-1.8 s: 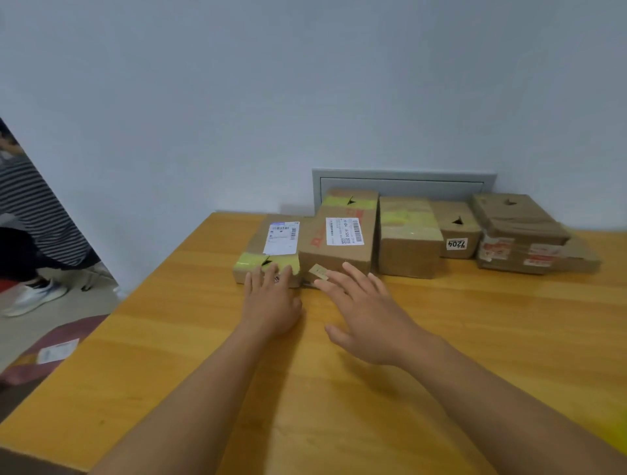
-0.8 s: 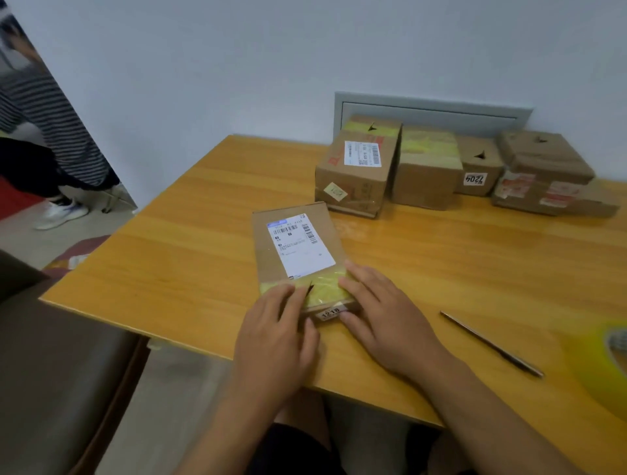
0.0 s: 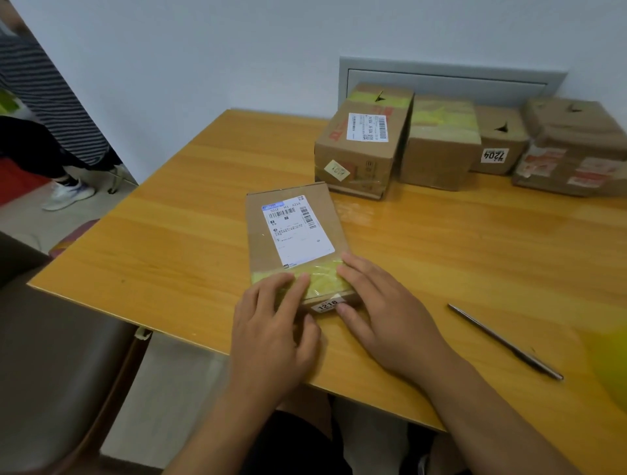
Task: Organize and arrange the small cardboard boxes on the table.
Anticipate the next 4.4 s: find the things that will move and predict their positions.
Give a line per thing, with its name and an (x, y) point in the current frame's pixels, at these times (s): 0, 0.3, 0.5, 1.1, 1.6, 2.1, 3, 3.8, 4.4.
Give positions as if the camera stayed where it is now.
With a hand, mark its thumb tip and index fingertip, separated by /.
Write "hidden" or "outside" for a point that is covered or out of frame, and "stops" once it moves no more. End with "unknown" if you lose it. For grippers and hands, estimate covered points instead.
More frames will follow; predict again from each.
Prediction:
flat cardboard box with white label and yellow tape: (299, 247) (298, 246) (298, 248) (298, 249) (261, 236) (244, 223) (281, 133) (290, 128) (290, 128)
long cardboard box with red print and shipping label: (363, 140) (363, 140) (363, 140) (363, 140) (363, 140) (363, 140) (362, 139) (346, 189) (334, 239)
left hand: (306, 312)/(302, 277) (304, 313)/(296, 277) (304, 313)/(296, 278) (316, 317)/(297, 278) (293, 313)/(259, 269) (299, 303)/(270, 250) (297, 182)/(296, 149) (312, 157)/(318, 144) (362, 243)/(335, 183)
right hand: (339, 303)/(337, 265) (339, 303)/(336, 263) (339, 304)/(336, 264) (337, 307)/(336, 264) (341, 301)/(339, 246) (330, 282)/(329, 226) (342, 172)/(354, 128) (334, 235)/(341, 188) (411, 250)/(419, 204)

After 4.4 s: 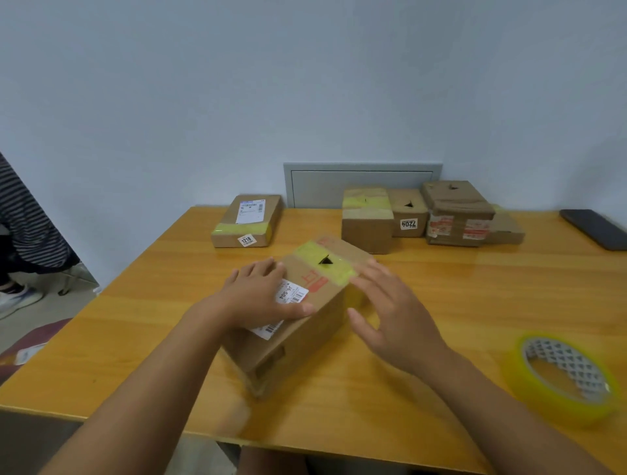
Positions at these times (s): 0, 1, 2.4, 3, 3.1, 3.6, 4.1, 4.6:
long cardboard box with red print and shipping label: (294, 309) (301, 290) (300, 289) (299, 290) (298, 290) (299, 292) (280, 306) (296, 283)
left hand: (311, 308)/(286, 262) (333, 286)/(342, 264) (352, 293)/(354, 263) (354, 297)/(357, 271) (353, 299)/(353, 269) (329, 302)/(310, 257) (293, 375)/(297, 319) (317, 327)/(311, 291)
right hand: (346, 307)/(349, 271) (349, 316)/(371, 280) (351, 314)/(372, 280) (353, 315)/(372, 279) (352, 317)/(371, 280) (354, 316)/(371, 279) (346, 282)/(345, 260) (337, 308)/(327, 277)

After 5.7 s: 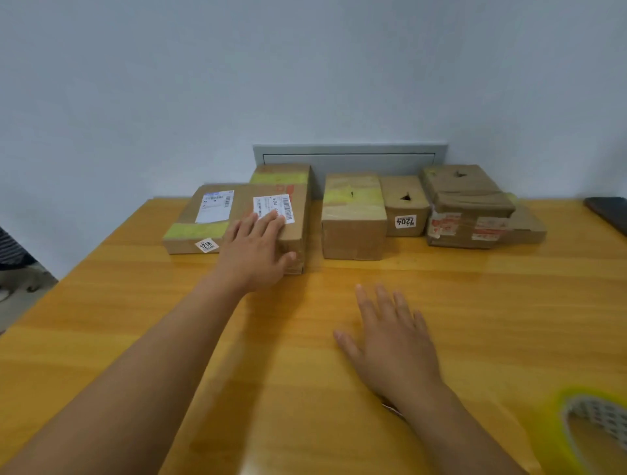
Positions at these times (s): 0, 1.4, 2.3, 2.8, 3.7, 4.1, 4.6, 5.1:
long cardboard box with red print and shipping label: (274, 215) (263, 221) stops
medium cardboard box with yellow tape band: (354, 215) (353, 237) (278, 378) (277, 368) stops
left hand: (295, 248)/(282, 214) (361, 258)/(374, 220) (294, 447)/(297, 380) (307, 441)/(283, 376) (311, 435)/(279, 362) (309, 435)/(278, 357) stops
right hand: (338, 325)/(361, 279) (357, 325)/(382, 295) (360, 326)/(377, 292) (299, 419)/(301, 356) (302, 418)/(304, 358) (302, 419)/(303, 357) stops

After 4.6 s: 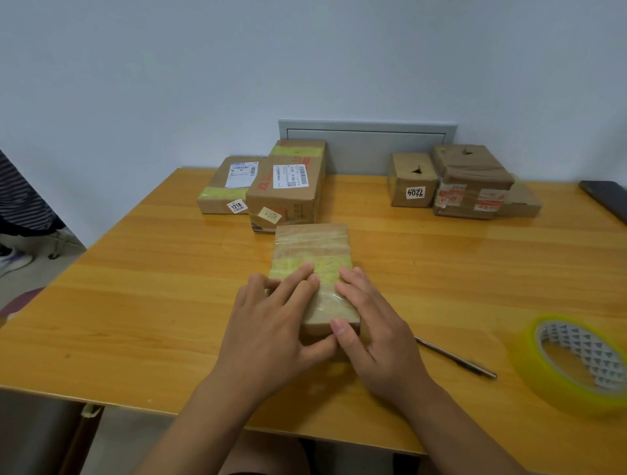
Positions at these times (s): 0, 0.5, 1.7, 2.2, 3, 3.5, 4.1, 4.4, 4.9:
medium cardboard box with yellow tape band: (313, 281) (314, 283) (378, 215) (365, 188) (354, 176) stops
small cardboard box with 7204 sticker: (412, 179) (412, 179) (412, 179) (412, 179) (413, 177) (411, 178) (408, 222) (370, 248) (359, 265)
left hand: (339, 330)/(312, 281) (338, 330)/(312, 280) (385, 257)/(381, 207) (372, 243)/(361, 222) (380, 264)/(373, 236) (381, 264)/(373, 235) (372, 255)/(361, 228) (385, 278)/(368, 221) (369, 294)/(371, 259)
right hand: (335, 315)/(333, 279) (336, 317)/(332, 279) (379, 265)/(388, 205) (374, 212)/(376, 170) (404, 195)/(410, 158) (408, 188)/(405, 168) (399, 233)/(401, 211) (375, 276)/(366, 238) (367, 297)/(380, 265)

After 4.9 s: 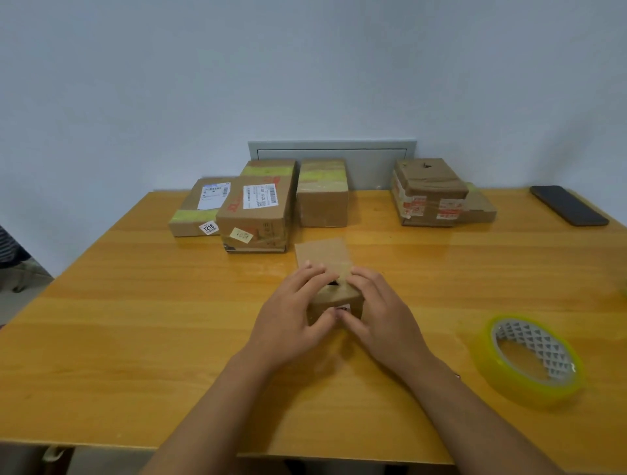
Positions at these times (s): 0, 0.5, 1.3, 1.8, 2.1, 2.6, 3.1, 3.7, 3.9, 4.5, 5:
small cardboard box with 7204 sticker: (327, 279) (331, 278) (330, 279) (330, 280) (329, 280) (330, 283) (374, 237) (376, 189) (375, 184) (368, 193) (368, 193)
left hand: (335, 307)/(337, 274) (333, 313)/(334, 278) (332, 313)/(332, 279) (331, 314)/(334, 283) (332, 312)/(334, 282) (328, 315)/(324, 265) (334, 286)/(320, 253) (360, 253)/(340, 234) stops
right hand: (335, 310)/(346, 279) (338, 311)/(348, 282) (337, 312)/(347, 281) (336, 312)/(346, 281) (337, 312)/(346, 281) (336, 321)/(339, 274) (379, 268)/(388, 234) (380, 210)/(386, 185) (377, 202)/(379, 174) (370, 204)/(378, 166) (416, 202)/(421, 174)

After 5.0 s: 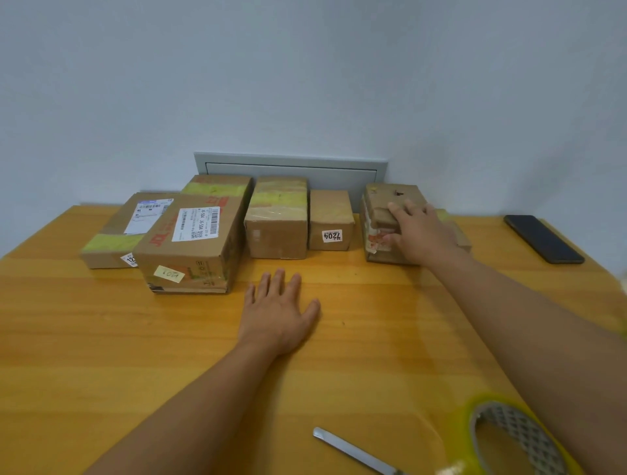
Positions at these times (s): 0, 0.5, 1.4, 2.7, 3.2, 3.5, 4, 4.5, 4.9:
cardboard box with red and white tape: (400, 223) (407, 271) (183, 473) (190, 473) outside (191, 473) outside outside (222, 434)
left hand: (317, 296)/(297, 268) (300, 280)/(288, 265) (183, 421)/(183, 354) (212, 443)/(215, 344) (210, 448)/(218, 345) (210, 456)/(217, 345) (212, 456)/(219, 343) (205, 434)/(209, 343) (217, 363)/(229, 311)
right hand: (385, 234)/(391, 201) (388, 273)/(396, 238) outside/(248, 441) outside/(245, 448) outside/(242, 452) outside/(251, 394) outside/(246, 395) outside/(241, 393) (264, 455)/(262, 381)

